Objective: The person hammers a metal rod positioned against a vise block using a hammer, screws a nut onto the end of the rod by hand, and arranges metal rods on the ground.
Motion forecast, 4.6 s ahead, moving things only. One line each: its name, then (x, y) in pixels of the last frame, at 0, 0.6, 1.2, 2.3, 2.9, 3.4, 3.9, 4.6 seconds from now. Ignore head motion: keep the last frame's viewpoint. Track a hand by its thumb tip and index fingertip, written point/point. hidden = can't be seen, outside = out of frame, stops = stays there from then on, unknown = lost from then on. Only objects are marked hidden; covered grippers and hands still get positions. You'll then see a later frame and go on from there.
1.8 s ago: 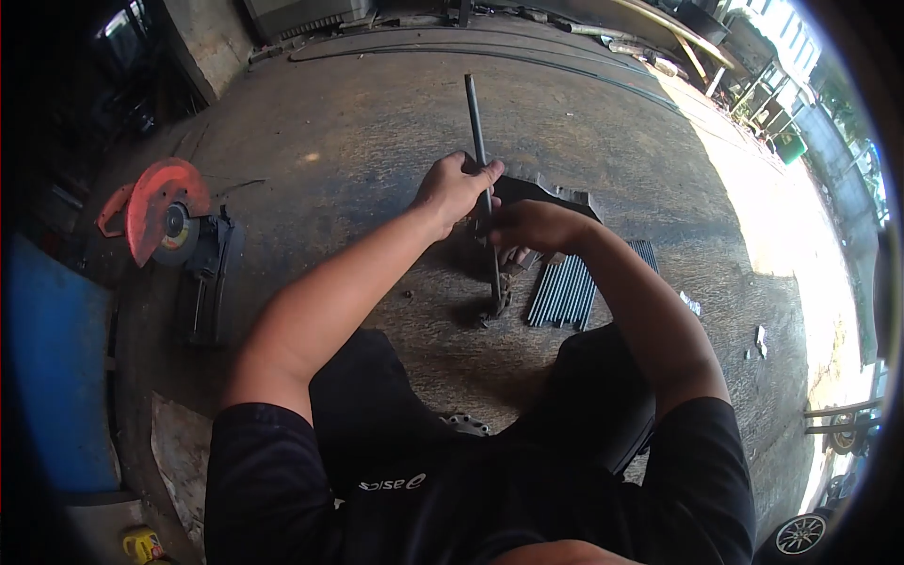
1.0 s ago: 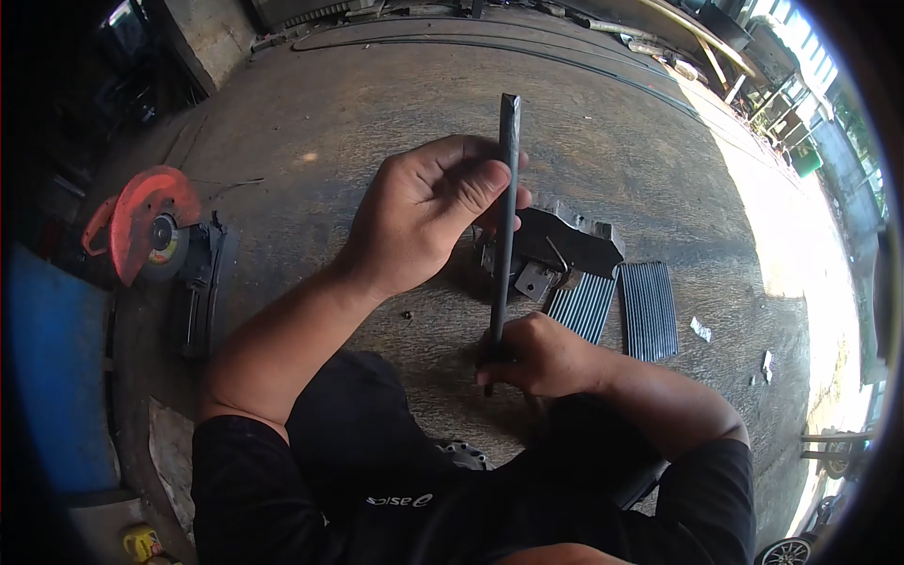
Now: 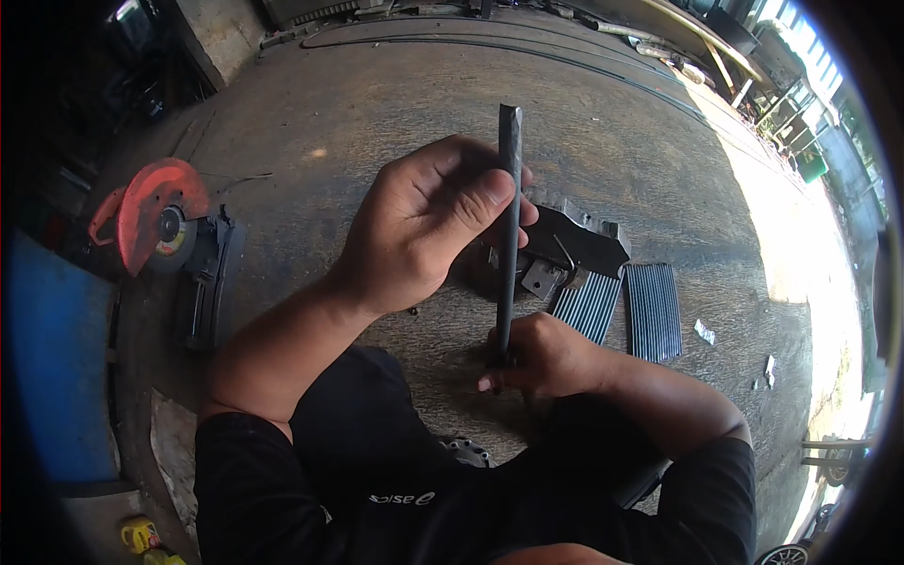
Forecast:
dark steel rod with tapered tip: (507, 246) (502, 251) (499, 250) (440, 301) (451, 310) (436, 262) (601, 303) (658, 297)
silver hex nut: hidden hidden hidden hidden hidden hidden (512, 143) (584, 183)
left hand: (501, 185)/(526, 184) (510, 202)/(506, 180) (519, 191)/(497, 184) (422, 258)/(419, 256) (418, 265)/(419, 259) (400, 167)/(405, 166) (484, 137)/(528, 132) (582, 198)/(605, 166)
right hand: (483, 388)/(501, 366) (488, 385)/(487, 365) (494, 369)/(483, 347) (449, 315)/(451, 307) (445, 312)/(449, 312) (430, 268)/(436, 265) (596, 307)/(586, 298) (652, 315)/(657, 300)

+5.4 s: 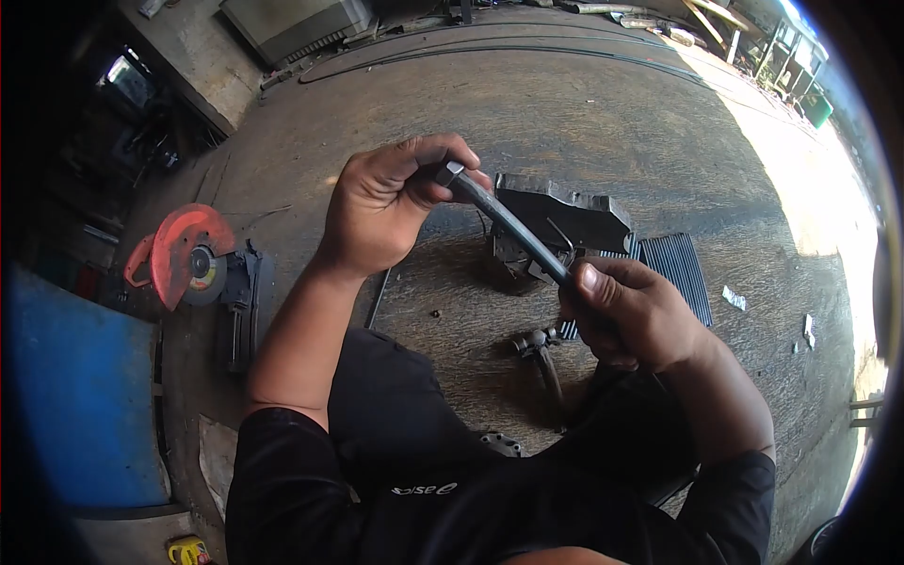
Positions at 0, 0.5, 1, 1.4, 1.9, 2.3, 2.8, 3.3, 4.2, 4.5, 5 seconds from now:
dark steel rod with tapered tip: (559, 273) (570, 270) (568, 281) (576, 280) (575, 283) (584, 275) (583, 271) (591, 261) (582, 280) (588, 276) (578, 279)
silver hex nut: (449, 174) (463, 175) (467, 188) (478, 188) (483, 187) (495, 175) (492, 181) (497, 179) (499, 194) (503, 196) (499, 207)
left hand: (454, 184)/(475, 156) (464, 186)/(486, 158) (477, 203)/(496, 173) (483, 209)/(507, 168) (491, 200)/(510, 171) (494, 197)/(512, 150) (478, 200)/(504, 158) (492, 197)/(506, 158) (497, 206)/(509, 172) (501, 214)/(513, 174) (502, 225)/(518, 189)
right hand: (578, 271)/(571, 313) (571, 282)/(582, 292) (583, 268)/(584, 319) (575, 282)/(584, 301) (579, 269)/(581, 317) (581, 262)/(584, 299) (568, 283)/(582, 279) (574, 272)/(595, 266) (556, 298)/(573, 284) (564, 292)/(586, 266) (570, 283)/(575, 289)

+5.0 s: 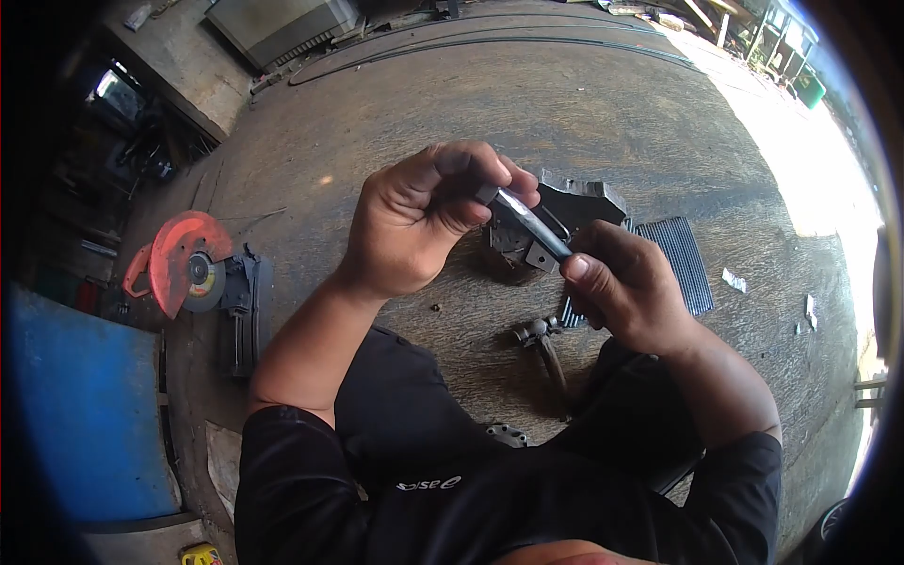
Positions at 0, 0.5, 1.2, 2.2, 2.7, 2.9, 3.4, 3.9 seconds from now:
dark steel rod with tapered tip: (572, 263) (574, 263) (561, 281) (547, 293) (549, 295) (550, 292) (546, 294) (559, 285)
silver hex nut: (487, 194) (497, 187) (478, 193) (463, 212) (465, 212) (471, 213) (461, 210) (470, 194)
left hand: (491, 210)/(505, 175) (501, 202)/(521, 174) (474, 207)/(492, 187) (461, 220)/(481, 203) (467, 225)/(485, 203) (464, 225)/(483, 202) (462, 236)/(472, 195) (465, 209)/(473, 175)
right hand: (564, 267)/(570, 273) (573, 244)/(567, 289) (548, 287)/(563, 268) (543, 294)/(555, 293) (550, 290)/(552, 287) (542, 300)/(560, 286) (542, 297)/(559, 287) (563, 279)/(569, 278)

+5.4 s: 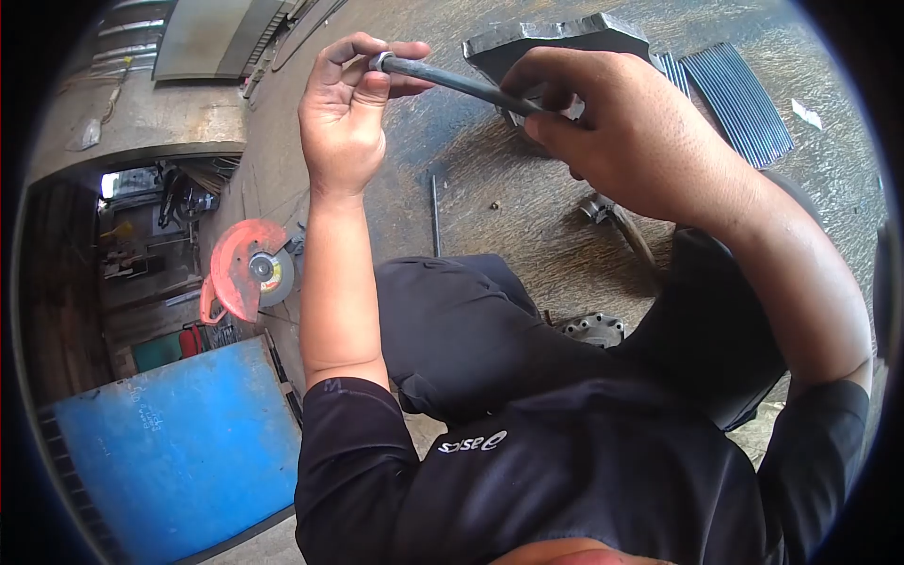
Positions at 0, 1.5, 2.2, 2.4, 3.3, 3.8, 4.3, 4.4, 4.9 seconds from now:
dark steel rod with tapered tip: (534, 113) (511, 119) (500, 120) (503, 119) (502, 114) (489, 107) (481, 123) (479, 123) (478, 133)
silver hex nut: (381, 62) (371, 79) (365, 88) (366, 88) (367, 85) (341, 69) (330, 78) (326, 77) (314, 80)
left hand: (380, 64)/(383, 42) (374, 80)/(376, 57) (373, 89)/(377, 66) (374, 88)/(377, 65) (383, 89)/(381, 61) (340, 76)/(345, 34) (308, 88)/(329, 57) (302, 90)/(325, 55) (307, 124)/(316, 49)
right hand: (540, 118)/(523, 90) (519, 141)/(522, 108) (506, 133)/(533, 128) (507, 130)/(534, 127) (507, 122)/(519, 113) (496, 127)/(505, 107) (478, 133)/(493, 133) (477, 132)/(492, 137) (461, 162)/(491, 130)

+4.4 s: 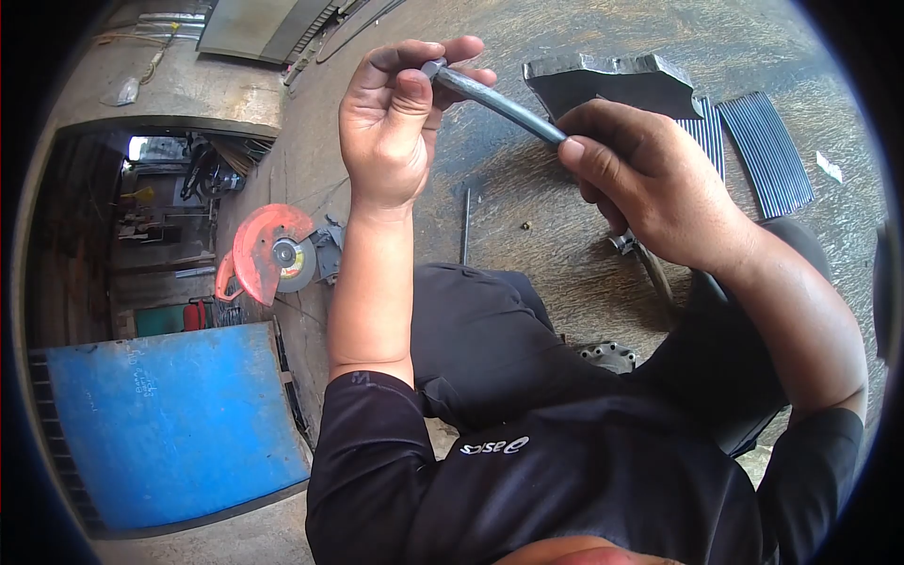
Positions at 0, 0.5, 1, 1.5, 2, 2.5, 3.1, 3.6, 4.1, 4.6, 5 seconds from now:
dark steel rod with tapered tip: (568, 143) (576, 151) (523, 160) (544, 193) (556, 204) (541, 204) (545, 198) (548, 230) (550, 230) (570, 248) (579, 253)
silver hex nut: (434, 69) (446, 68) (467, 165) (487, 199) (505, 211) (476, 214) (491, 205) (492, 239) (496, 239) (518, 260) (533, 264)
left hand: (410, 75)/(434, 49) (439, 105)/(447, 41) (480, 255)/(456, 134) (497, 294)/(476, 170) (499, 299)/(509, 186) (448, 292)/(494, 184) (482, 276)/(494, 177) (464, 298)/(509, 206) (458, 288)/(520, 212) (492, 308)/(535, 230) (506, 317)/(542, 237)
right hand: (566, 150)/(570, 157) (551, 173)/(572, 151) (535, 221)/(543, 191) (539, 242)/(537, 202) (545, 232)/(541, 212) (547, 234)/(543, 214) (550, 235)/(552, 211) (543, 244)/(550, 221) (557, 233)/(554, 218) (566, 236)/(549, 222) (571, 245)/(550, 227)

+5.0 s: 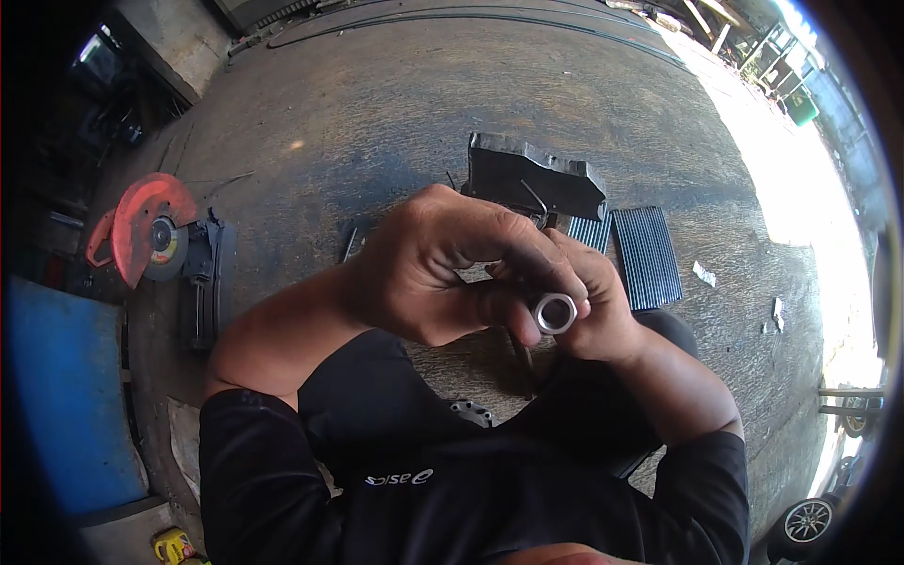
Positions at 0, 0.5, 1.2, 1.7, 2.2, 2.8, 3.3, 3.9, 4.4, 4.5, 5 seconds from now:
dark steel rod with tapered tip: (555, 312) (549, 297) (543, 265) (534, 264) (535, 263) (548, 243) (590, 215) (694, 164) (702, 148) (701, 146) (683, 141)
silver hex nut: (555, 314) (547, 296) (540, 261) (535, 169) (534, 167) (521, 124) (481, 144) (556, 178) (549, 157) stops
left hand: (531, 351)/(558, 295) (525, 331)/(560, 278) (510, 298)/(554, 236) (514, 191)/(541, 162) (522, 187)/(543, 153) (516, 125)/(524, 136) (483, 143)/(492, 159) (539, 168)/(554, 176) (547, 154)/(548, 176) (546, 155)/(546, 176) (544, 156)/(546, 187)
right hand: (520, 305)/(514, 287) (522, 303)/(520, 290) (521, 299)/(520, 273) (532, 267)/(522, 260) (533, 260)/(526, 258) (541, 191)/(539, 185) (539, 203)/(516, 182) (656, 135)/(626, 152) (669, 115)/(639, 123) (668, 112)/(637, 119) (645, 113)/(624, 127)

